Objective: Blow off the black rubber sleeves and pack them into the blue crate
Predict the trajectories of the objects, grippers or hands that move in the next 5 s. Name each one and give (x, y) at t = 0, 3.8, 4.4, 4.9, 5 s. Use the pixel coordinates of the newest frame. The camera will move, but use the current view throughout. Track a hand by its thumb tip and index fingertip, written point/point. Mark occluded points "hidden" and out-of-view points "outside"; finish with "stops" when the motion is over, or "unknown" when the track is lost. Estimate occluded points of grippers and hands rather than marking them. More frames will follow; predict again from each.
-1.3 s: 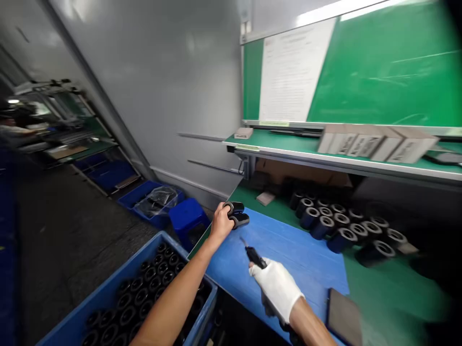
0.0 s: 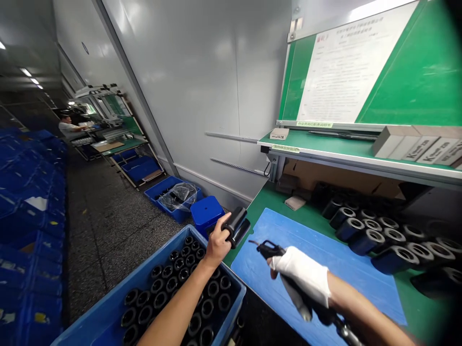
black air blow gun: (273, 253) hidden (385, 294) (349, 259) (339, 272)
pair of black rubber sleeves: hidden (361, 233) (320, 236) (280, 238) (279, 240)
left hand: (226, 235)/(235, 225) (380, 236)/(360, 225) (319, 242)/(322, 235) (273, 250)/(280, 248) (270, 252)/(277, 251)

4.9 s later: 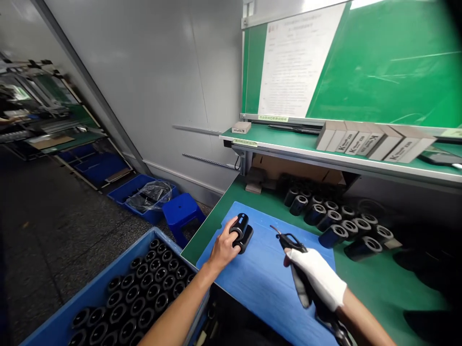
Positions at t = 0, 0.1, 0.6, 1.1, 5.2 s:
black air blow gun: (292, 246) (283, 259) (254, 255) (240, 254) (230, 232)
pair of black rubber sleeves: (242, 232) (241, 234) (224, 237) (201, 237) (201, 226)
left hand: (235, 244)/(241, 242) (232, 247)/(238, 245) (213, 254)/(218, 258) (197, 245)/(196, 233) (192, 240)/(199, 229)
right hand: (283, 256)/(284, 272) (280, 260)/(281, 278) (248, 264)/(251, 279) (230, 273)/(231, 286) (226, 244)/(228, 258)

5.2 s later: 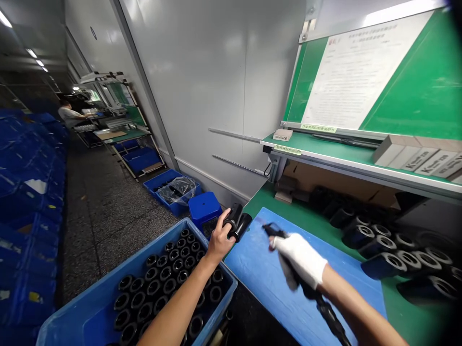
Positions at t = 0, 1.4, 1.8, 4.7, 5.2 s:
black air blow gun: (276, 234) hidden (268, 259) outside outside
pair of black rubber sleeves: (238, 224) (240, 230) (228, 224) hidden hidden
pair of black rubber sleeves: hidden hidden hidden (390, 243) (380, 239)
left hand: (228, 235)/(237, 226) (229, 239)/(238, 235) (223, 231)/(221, 224) (374, 235)/(374, 235) (393, 242)/(371, 228)

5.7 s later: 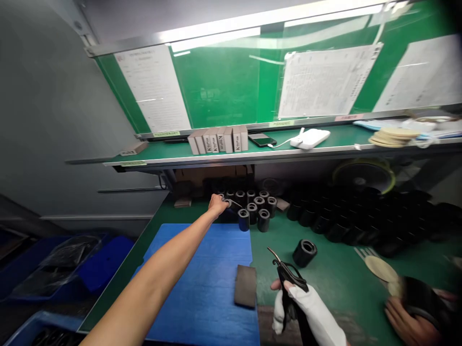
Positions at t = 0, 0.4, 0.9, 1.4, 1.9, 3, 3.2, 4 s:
black air blow gun: (289, 280) (191, 269) (96, 287) (60, 300) (62, 285) (77, 275) (78, 269) (73, 287)
pair of black rubber sleeves: (203, 221) (165, 238) (85, 279) (45, 286) (50, 281) (68, 273) (72, 266) (60, 269)
right hand: (290, 279)/(275, 292) (180, 280)/(189, 289) (85, 301)/(88, 317) (56, 302)/(57, 318) (46, 304)/(48, 319) (67, 292)/(72, 302) (68, 287)/(71, 301) (61, 304)/(65, 316)

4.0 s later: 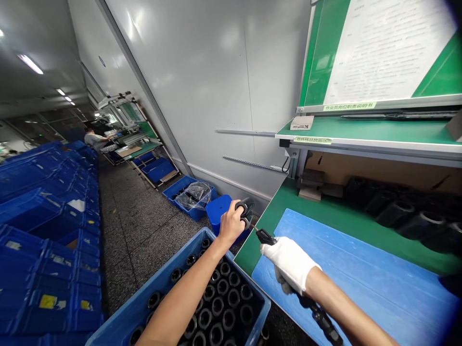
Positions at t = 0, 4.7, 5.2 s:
black air blow gun: (267, 239) outside hidden
left hand: (239, 220)/(247, 210) (348, 279)/(353, 271) outside
right hand: (263, 249)/(266, 260) outside unknown

